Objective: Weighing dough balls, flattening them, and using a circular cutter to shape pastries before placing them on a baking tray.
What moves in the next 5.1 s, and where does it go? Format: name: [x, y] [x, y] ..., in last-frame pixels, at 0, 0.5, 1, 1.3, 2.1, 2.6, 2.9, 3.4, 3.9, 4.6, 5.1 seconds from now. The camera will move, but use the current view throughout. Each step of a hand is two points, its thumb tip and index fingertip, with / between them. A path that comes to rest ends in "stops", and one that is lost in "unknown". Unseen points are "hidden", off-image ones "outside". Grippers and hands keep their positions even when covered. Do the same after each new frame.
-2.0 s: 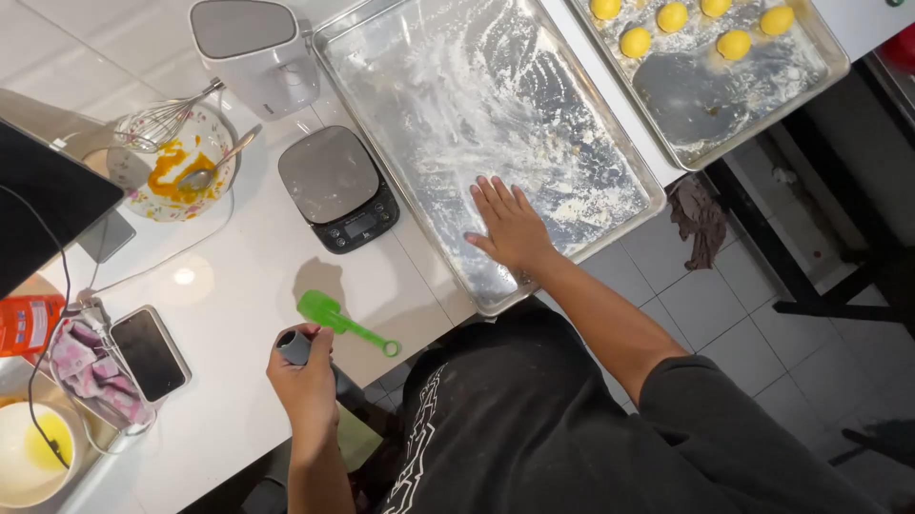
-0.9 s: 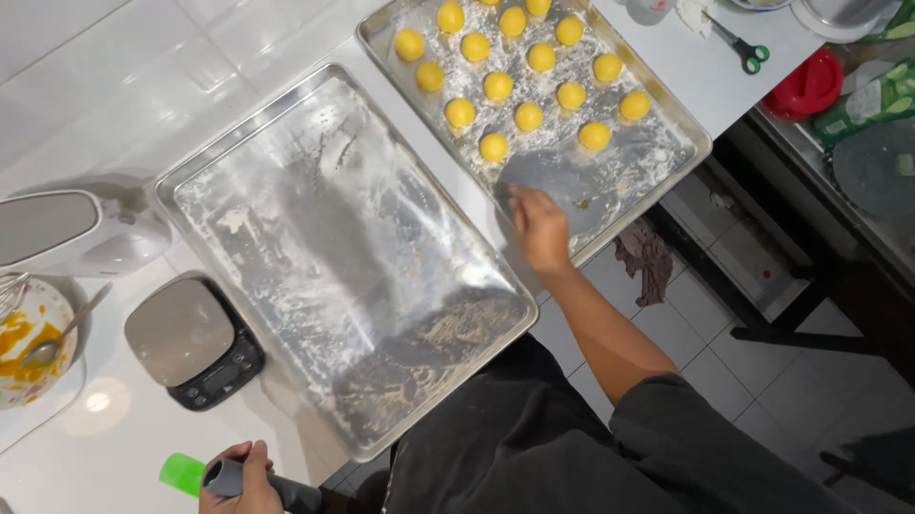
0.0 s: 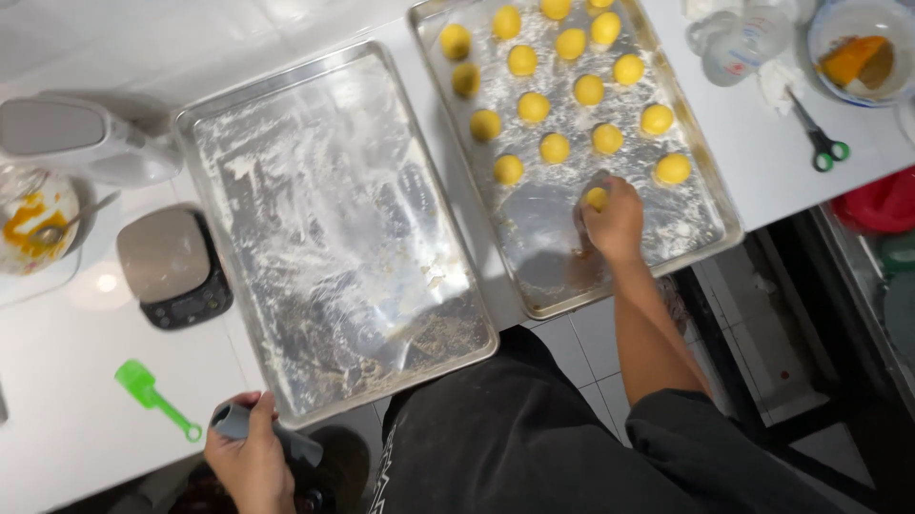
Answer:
grey pipe rolling pin: [269, 434] [202, 449] [119, 478] [154, 435] [337, 315] [372, 268] [386, 270] [386, 270] [386, 270] [385, 278] [323, 335]
yellow dough ball: [596, 200] [472, 250] [305, 338] [299, 340] [312, 332] [311, 331] [312, 333] [312, 333] [309, 336] [343, 324] [297, 336]
left hand: [263, 394]/[257, 402] [224, 417]/[219, 419] [145, 453]/[137, 453] [175, 415]/[168, 413] [276, 331]/[314, 325] [310, 336]/[293, 314] [277, 333]/[262, 309] [221, 397]/[211, 379] [230, 381]/[224, 361] [349, 335]/[338, 309] [312, 355]/[295, 317]
right hand: [587, 202]/[606, 179] [460, 270]/[462, 237] [306, 372]/[302, 306] [290, 382]/[296, 329] [330, 348]/[337, 337] [382, 290]/[383, 262] [322, 296]/[314, 267] [292, 340]/[275, 295] [308, 383]/[299, 328] [389, 298]/[392, 275] [346, 336]/[339, 318]

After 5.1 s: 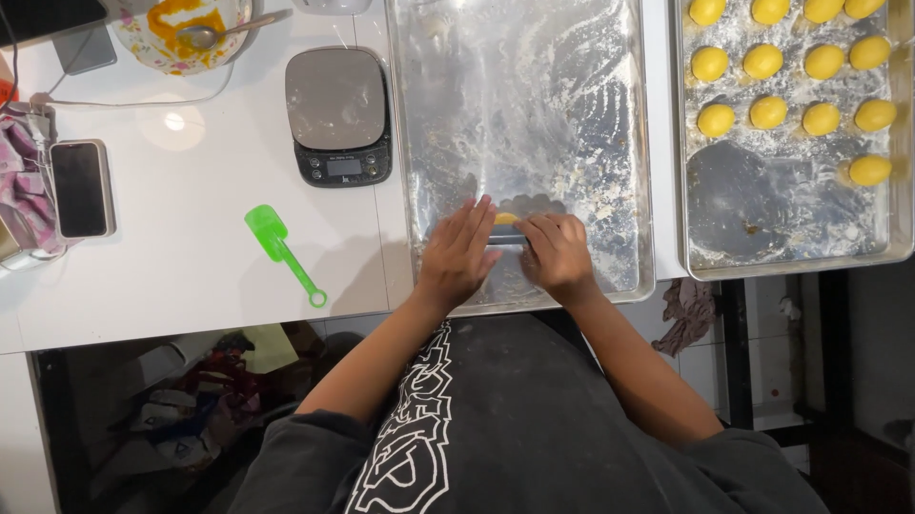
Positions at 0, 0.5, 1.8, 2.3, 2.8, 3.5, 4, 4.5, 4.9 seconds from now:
grey pipe rolling pin: [506, 234] [505, 231] [502, 248] [502, 267] [605, 267] [550, 221] [505, 211] [499, 174] [500, 180]
yellow dough ball: [505, 223] [505, 223] [505, 223] [505, 223] [513, 242] [502, 192] stops
left hand: [505, 250]/[496, 206] [500, 228]/[483, 193] [503, 273]/[481, 218] [489, 273]/[489, 240] [514, 244]/[506, 224] [473, 195]/[464, 183] [501, 217]/[476, 177] [485, 140]/[461, 104] [491, 150]/[467, 109]
right hand: [519, 242]/[516, 222] [515, 229]/[523, 188] [505, 284]/[523, 228] [535, 277]/[525, 253] [623, 276]/[629, 265] [568, 236]/[572, 217] [510, 221]/[526, 170] [508, 143]/[533, 106] [508, 150]/[530, 105]

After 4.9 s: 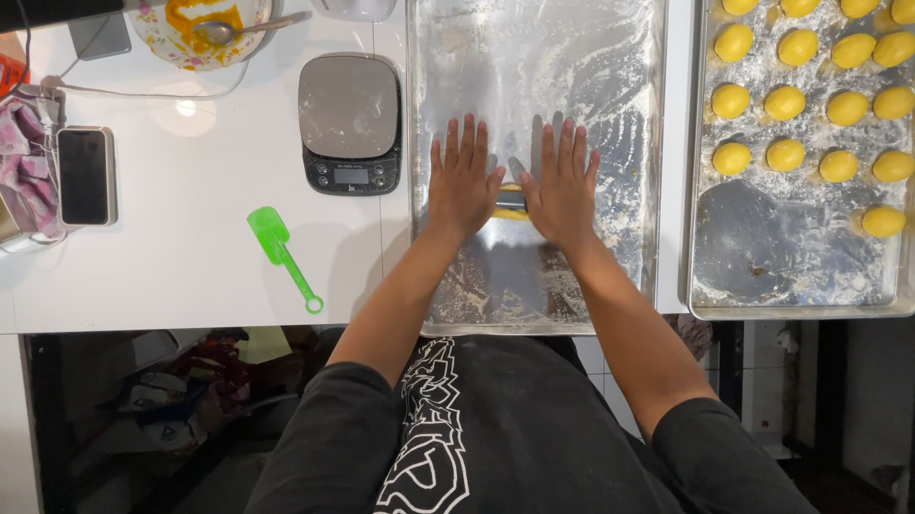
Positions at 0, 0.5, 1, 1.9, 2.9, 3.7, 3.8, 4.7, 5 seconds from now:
grey pipe rolling pin: [510, 200] [516, 236] [507, 257] [600, 222] [664, 231] [590, 290] [583, 278] [511, 234] [512, 252]
yellow dough ball: [510, 206] [510, 206] [510, 227] stops
left hand: [504, 169]/[483, 126] [518, 238]/[516, 199] [509, 203]/[504, 205] [574, 247]/[556, 212] [633, 272]/[635, 233] [567, 306]/[556, 286] [552, 295]/[540, 273] [505, 224]/[487, 185] [508, 267]/[493, 220]
right hand: [522, 171]/[547, 128] [527, 245]/[551, 204] [532, 250]/[532, 248] [593, 247]/[599, 233] [656, 201]/[643, 219] [667, 234]/[668, 241] [595, 281]/[604, 258] [531, 209]/[553, 174] [523, 255]/[546, 209]

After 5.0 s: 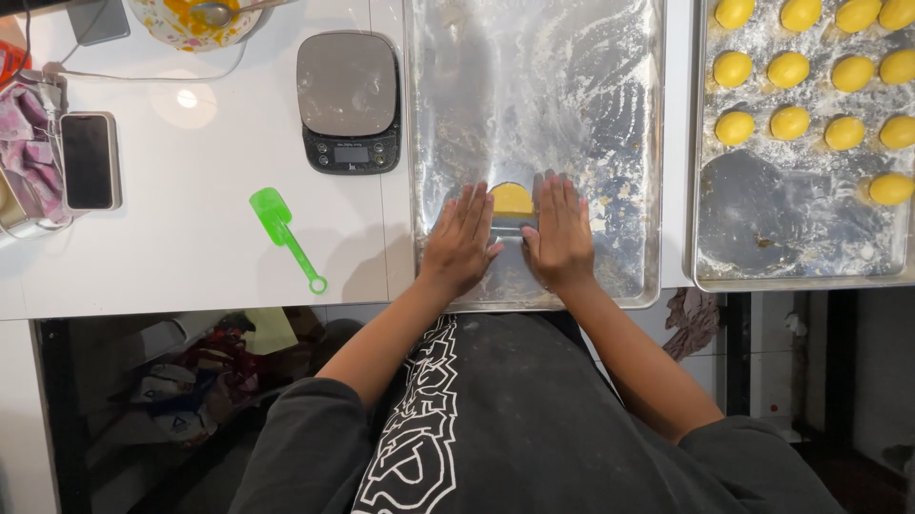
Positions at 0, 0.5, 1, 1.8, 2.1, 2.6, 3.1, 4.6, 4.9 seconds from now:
grey pipe rolling pin: [510, 227] [514, 205] [514, 174] [504, 244] [598, 242] [661, 240] [648, 224] [500, 160] [504, 196]
yellow dough ball: [510, 203] [510, 203] [510, 203] [510, 203] [510, 203] [527, 220] [532, 197] [499, 197] [499, 197]
left hand: [507, 243]/[491, 195] [511, 185]/[489, 146] [502, 108]/[479, 69] [479, 250]/[481, 221] [514, 196]/[501, 156] [524, 220]/[523, 212] [522, 180]/[520, 173] [481, 115]/[465, 79] [494, 198]/[475, 156]
right hand: [522, 230]/[544, 184] [534, 171]/[563, 141] [559, 101]/[599, 76] [528, 249]/[530, 228] [615, 257]/[623, 247] [647, 256]/[669, 254] [632, 247]/[648, 243] [520, 117]/[549, 84] [519, 197]/[538, 155]

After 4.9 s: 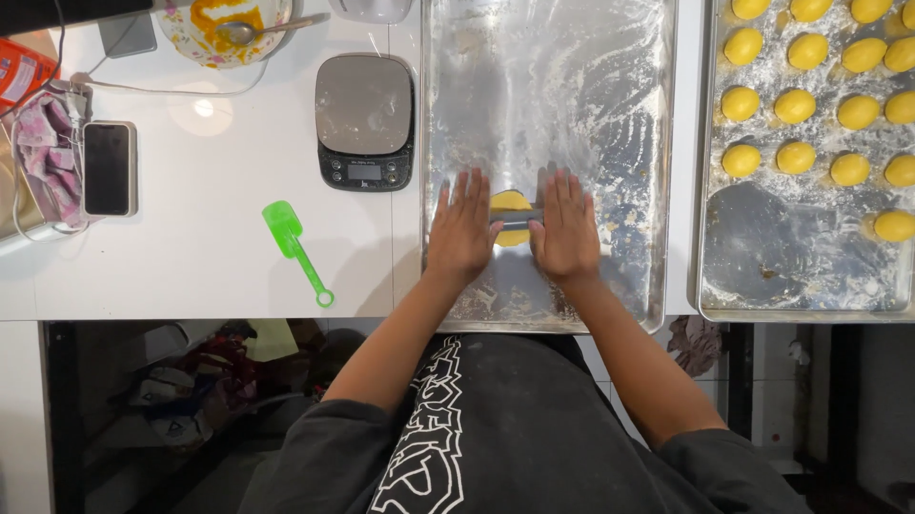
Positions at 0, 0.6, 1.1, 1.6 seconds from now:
grey pipe rolling pin: [515, 218] [523, 254] [584, 242] [630, 216]
left hand: [504, 221]/[487, 178] [502, 300]/[502, 258] [500, 230]/[478, 210] [488, 226]/[478, 221]
right hand: [529, 220]/[549, 180] [549, 271]/[552, 252] [599, 272]/[603, 256] [624, 255]/[660, 229]

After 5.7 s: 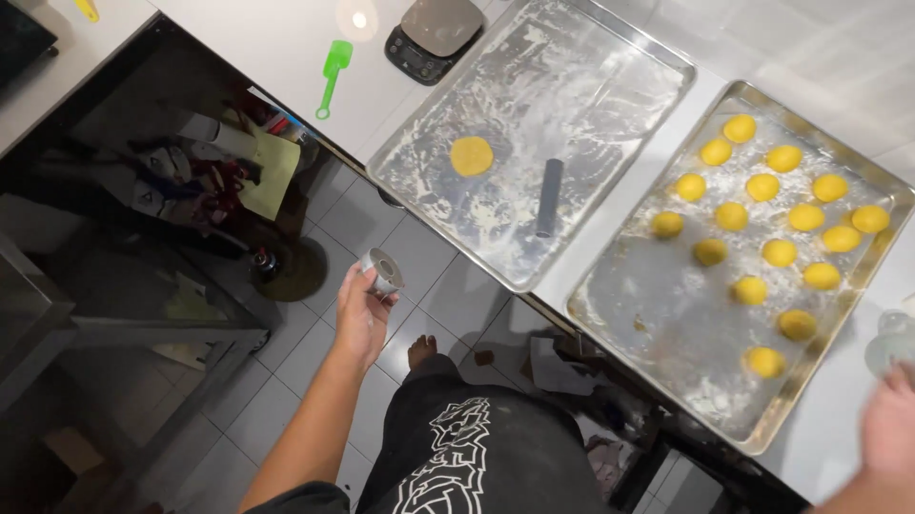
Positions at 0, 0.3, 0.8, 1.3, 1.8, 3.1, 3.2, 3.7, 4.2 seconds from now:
round metal cutter with holes: hidden [486, 148] [449, 128] [444, 109] [340, 41] stops
round metal cutter: [380, 273] [181, 285] [161, 248] [252, 106] [295, 46] [414, 127] [437, 158] [449, 152] [452, 154]
left hand: [372, 271]/[373, 263] [174, 288]/[176, 271] [162, 246]/[154, 236] [252, 105]/[249, 93] [295, 49]/[292, 38] [396, 147]/[420, 105] [421, 183]/[450, 144] [430, 180]/[452, 135] [436, 162]/[440, 160]

